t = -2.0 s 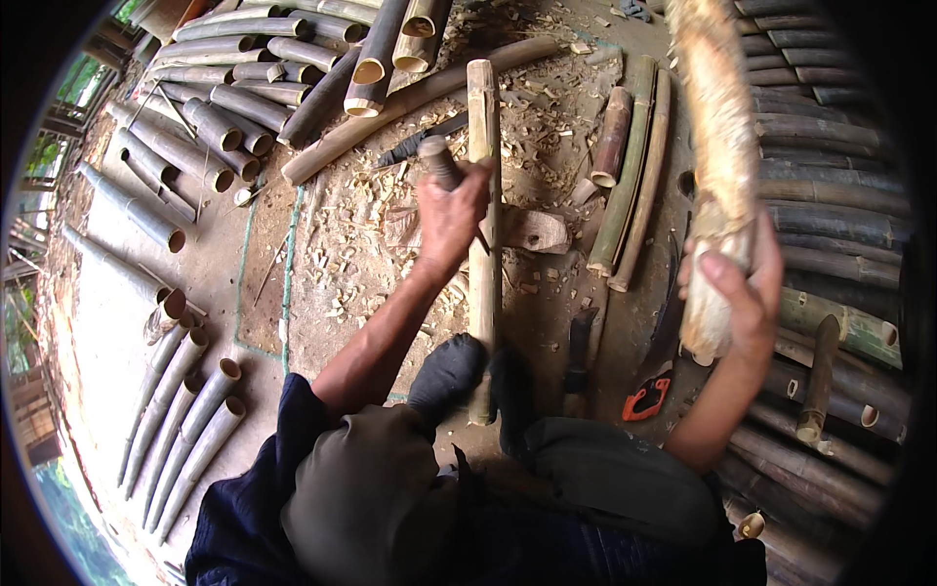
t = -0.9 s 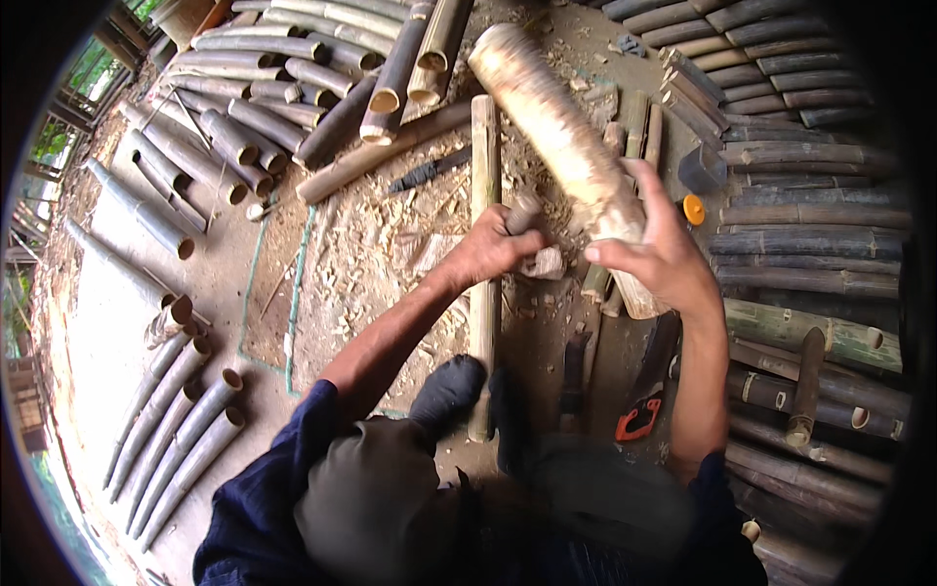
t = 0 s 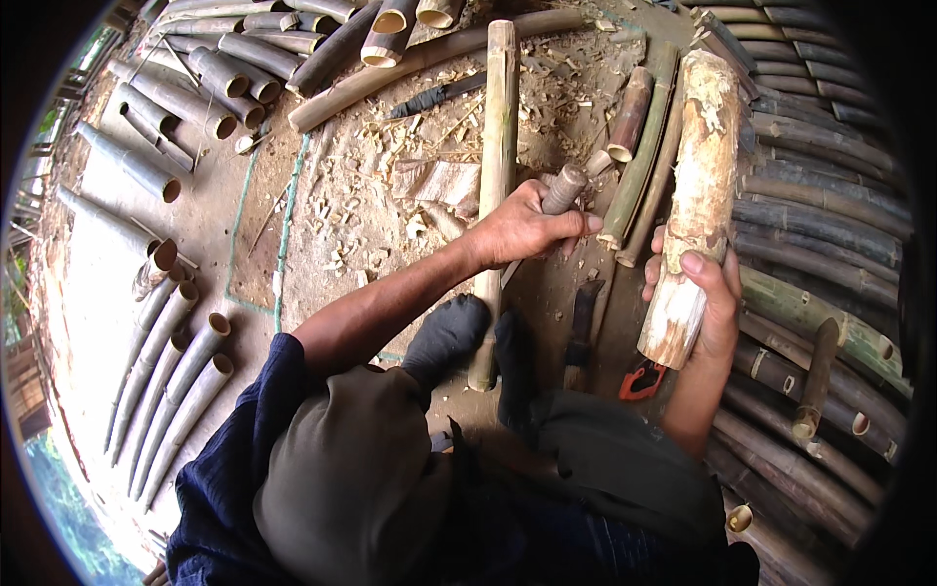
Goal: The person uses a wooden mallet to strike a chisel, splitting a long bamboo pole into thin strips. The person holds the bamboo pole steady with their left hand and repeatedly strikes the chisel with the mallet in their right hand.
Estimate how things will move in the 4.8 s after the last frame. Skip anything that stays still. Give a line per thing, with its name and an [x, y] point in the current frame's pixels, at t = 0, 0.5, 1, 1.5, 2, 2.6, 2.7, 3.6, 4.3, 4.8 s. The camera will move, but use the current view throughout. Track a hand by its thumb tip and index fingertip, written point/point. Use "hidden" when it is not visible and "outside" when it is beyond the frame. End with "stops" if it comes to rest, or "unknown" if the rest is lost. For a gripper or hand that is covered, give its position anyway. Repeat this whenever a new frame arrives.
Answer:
thick wooden log mallet: [701, 205] [691, 206] [825, 183] [751, 94] [712, 173] [703, 211] [706, 212] [692, 219] [799, 146] [863, 184]
wooden-handled chisel: [537, 227] [532, 230] [520, 230] [519, 227] [529, 171] [544, 199] [552, 224] [536, 235] [524, 235] [525, 236]
left hand: [596, 225]/[580, 239] [587, 229]/[574, 240] [558, 239]/[560, 231] [552, 240]/[563, 238] [573, 175]/[560, 184] [593, 201]/[577, 206] [603, 237]/[586, 241] [578, 243]/[567, 252] [561, 242]/[554, 245] [560, 246]/[560, 241]
right hand: [691, 253]/[674, 220] [681, 258]/[665, 224] [795, 186]/[798, 146] [711, 177]/[716, 110] [678, 263]/[705, 190] [670, 287]/[690, 229] [671, 288]/[688, 231] [663, 298]/[679, 238] [748, 249]/[771, 178] [802, 233]/[803, 181]

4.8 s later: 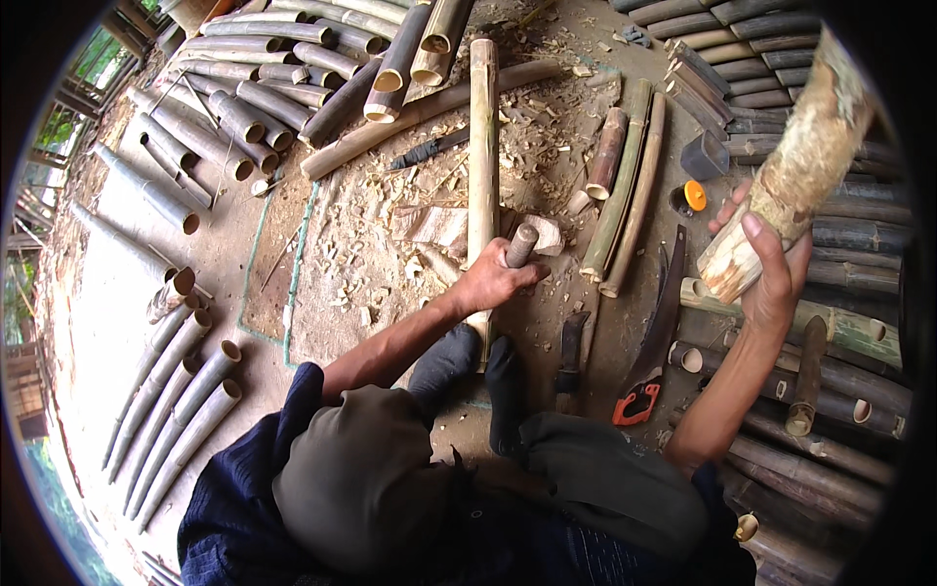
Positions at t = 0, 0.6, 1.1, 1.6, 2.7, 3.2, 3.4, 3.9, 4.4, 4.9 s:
thick wooden log mallet: [802, 164] [724, 218] [591, 199] [541, 237] [628, 235] [652, 233] [652, 237] [643, 252] [560, 230] [511, 254]
wooden-handled chisel: [507, 271] [454, 274] [472, 269] [488, 282] [446, 264] [440, 269] [439, 259] [435, 283] [486, 297] [478, 302]
left hand: [539, 277]/[539, 274] [478, 252]/[474, 265] [496, 245]/[489, 268] [516, 246]/[517, 250] [455, 233]/[446, 250] [428, 233]/[421, 255] [435, 219]/[435, 242] [430, 247]/[430, 271] [506, 270]/[497, 289] [494, 264]/[492, 277]
right hand: [745, 226]/[746, 180] [683, 286]/[685, 240] [615, 302]/[629, 224] [605, 295]/[609, 242] [610, 318]/[625, 251] [628, 323]/[639, 264] [634, 327]/[648, 270] [622, 337]/[633, 274] [591, 308]/[609, 245] [560, 331]/[568, 257]

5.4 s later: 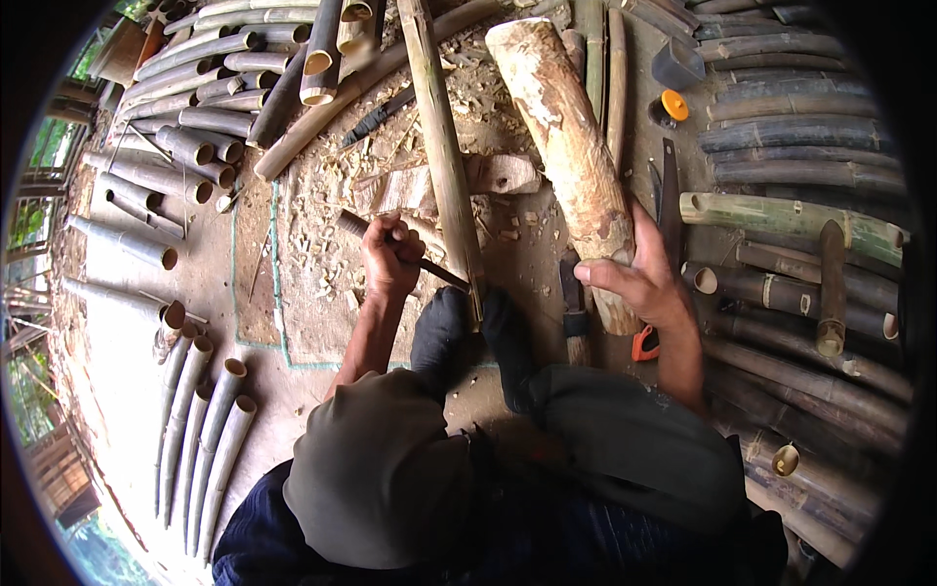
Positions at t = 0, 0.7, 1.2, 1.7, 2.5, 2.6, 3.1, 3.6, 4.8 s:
thick wooden log mallet: [577, 168] [538, 173] [534, 189] [511, 212] stops
wooden-handled chisel: [403, 251] [422, 250] [409, 254] [411, 251] [352, 272] [360, 270] [357, 285] stops
long pale green bamboo pole: [447, 158] [447, 158] [447, 158] [446, 169] [439, 145] [446, 147] [447, 172] [447, 160] [449, 188]
left hand: [391, 216]/[391, 236] [430, 218]/[427, 234] [392, 214]/[390, 236] [395, 212]/[392, 234] [370, 243]/[366, 253] [373, 253]/[364, 255] [454, 246]/[467, 260] [456, 222]/[464, 246] [410, 188]/[415, 201]
right hand: [585, 271]/[593, 190] [559, 252]/[574, 191] [540, 244]/[568, 207] [476, 319]/[490, 309] [479, 316]/[493, 303] [477, 311]/[489, 303] [472, 353]/[481, 366] [468, 381]/[478, 392] [516, 290]/[531, 304]

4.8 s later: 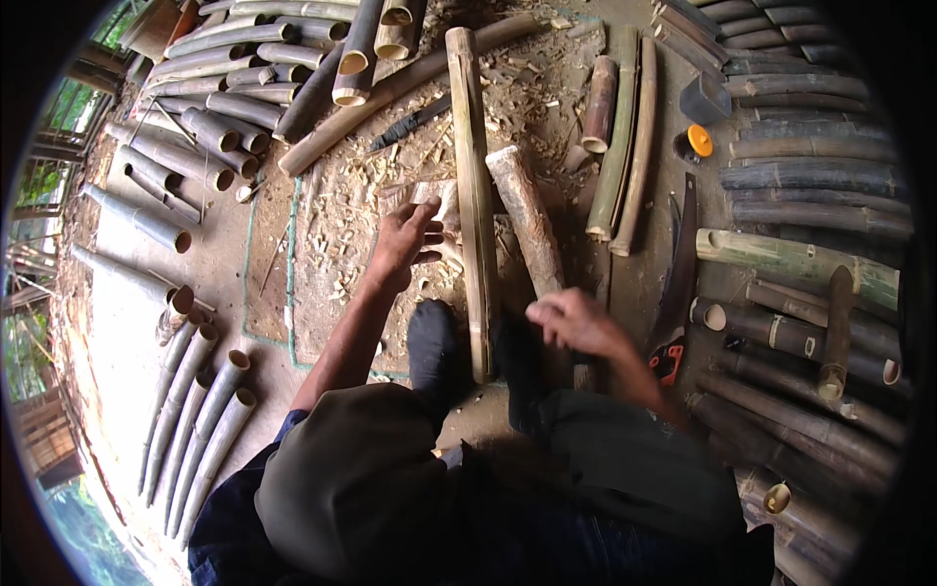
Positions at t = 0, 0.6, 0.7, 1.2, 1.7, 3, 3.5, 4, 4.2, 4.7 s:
thick wooden log mallet: [533, 231] [532, 231] [533, 233] [592, 216] [646, 242] [571, 258] [552, 280] [551, 274] [552, 273] [557, 280]
wooden-handled chisel: [372, 289] [372, 289] [372, 289] [372, 289] [372, 289] [372, 289] [372, 289] [362, 274] [365, 256] [403, 266]
long pale green bamboo pole: [474, 202] [474, 197] [476, 197] [423, 67] [419, 205] [476, 166] [460, 189] stops
left hand: [436, 198]/[439, 211] [494, 229]/[454, 209] [493, 230]/[457, 209] [404, 136]/[396, 85] [393, 169]/[422, 156] [492, 305]/[463, 288] [457, 268]/[429, 257] [375, 254]/[362, 246] [357, 229]/[356, 224] [374, 217]/[392, 234]
right hand: [533, 311]/[545, 326] [536, 289]/[564, 273] [537, 287]/[564, 271] [611, 270]/[599, 256] [649, 284]/[639, 281] [587, 305]/[576, 294] [571, 324]/[563, 302] [547, 320]/[574, 298] [536, 321]/[581, 294] [542, 326]/[576, 305]

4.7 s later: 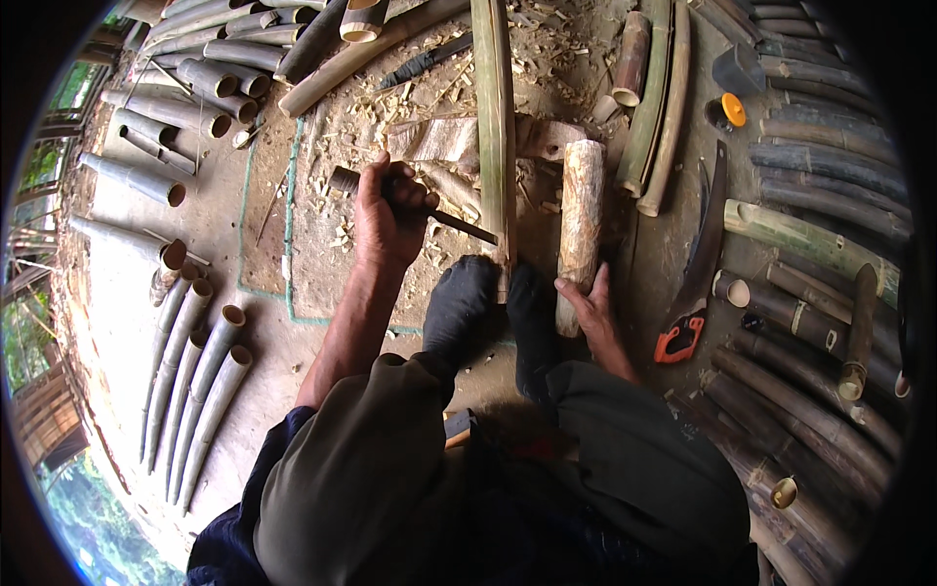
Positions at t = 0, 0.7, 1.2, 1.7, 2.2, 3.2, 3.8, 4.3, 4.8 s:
thick wooden log mallet: [580, 234] [583, 237] [832, 82] [782, 8] [648, 38] [654, 74] [605, 43] [620, 63] [610, 84]
wooden-handled chisel: [413, 207] [428, 196] [500, 179] [500, 174] [529, 251] [528, 200] [514, 196] [517, 198] [517, 207]
left hand: [381, 155]/[402, 173] [410, 142]/[429, 166] [539, 139]/[527, 170] [548, 148]/[550, 156] [570, 250]/[552, 250] [580, 193]/[577, 200] [556, 191]/[558, 197] [559, 194]/[562, 200] [552, 205]/[551, 208]
right hand: [560, 283]/[595, 265] [561, 283]/[596, 262] [751, 145]/[782, 70] [725, 73]/outside [669, 146]/[652, 55] [665, 161]/[661, 95] [667, 154]/[664, 50] [667, 194]/[667, 84] [648, 200]/[659, 95]

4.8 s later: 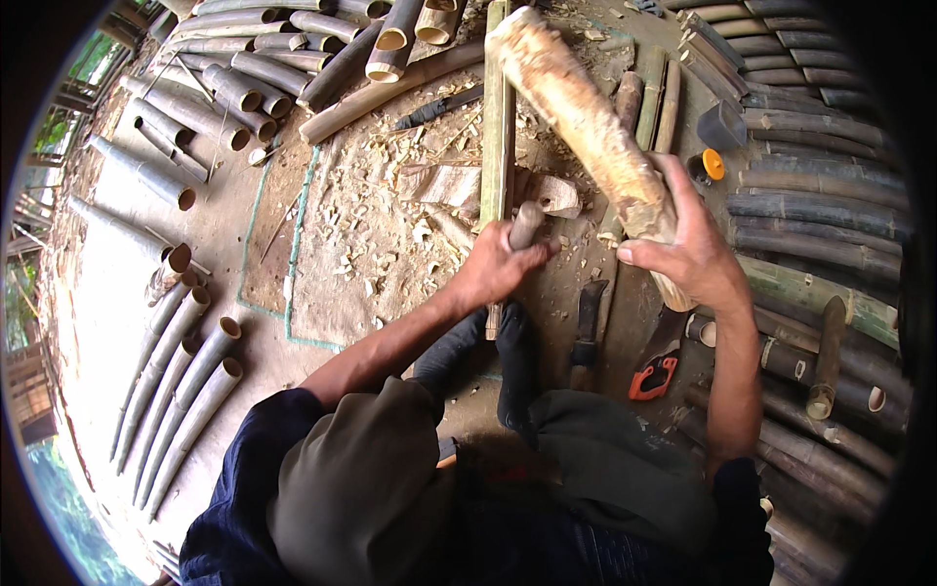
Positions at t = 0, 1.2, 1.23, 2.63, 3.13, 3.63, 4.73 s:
thick wooden log mallet: [603, 151] [698, 267] [697, 266] [781, 216] [843, 245] [750, 246] [622, 150]
wooden-handled chisel: [514, 252] [573, 258] [573, 258] [557, 243] [556, 247] [567, 215] [543, 213]
left hand: [544, 252]/[542, 255] [621, 276]/[604, 277] [622, 275]/[604, 276] [584, 264]/[594, 259] [599, 259]/[594, 260] [614, 237]/[597, 247] [577, 231]/[570, 237]
right hand: [627, 250]/[643, 161] [675, 321]/[677, 291] [674, 322]/[676, 291] [734, 259]/[749, 225] [828, 260]/[809, 234] [738, 282]/[720, 267] [642, 249]/[666, 171]

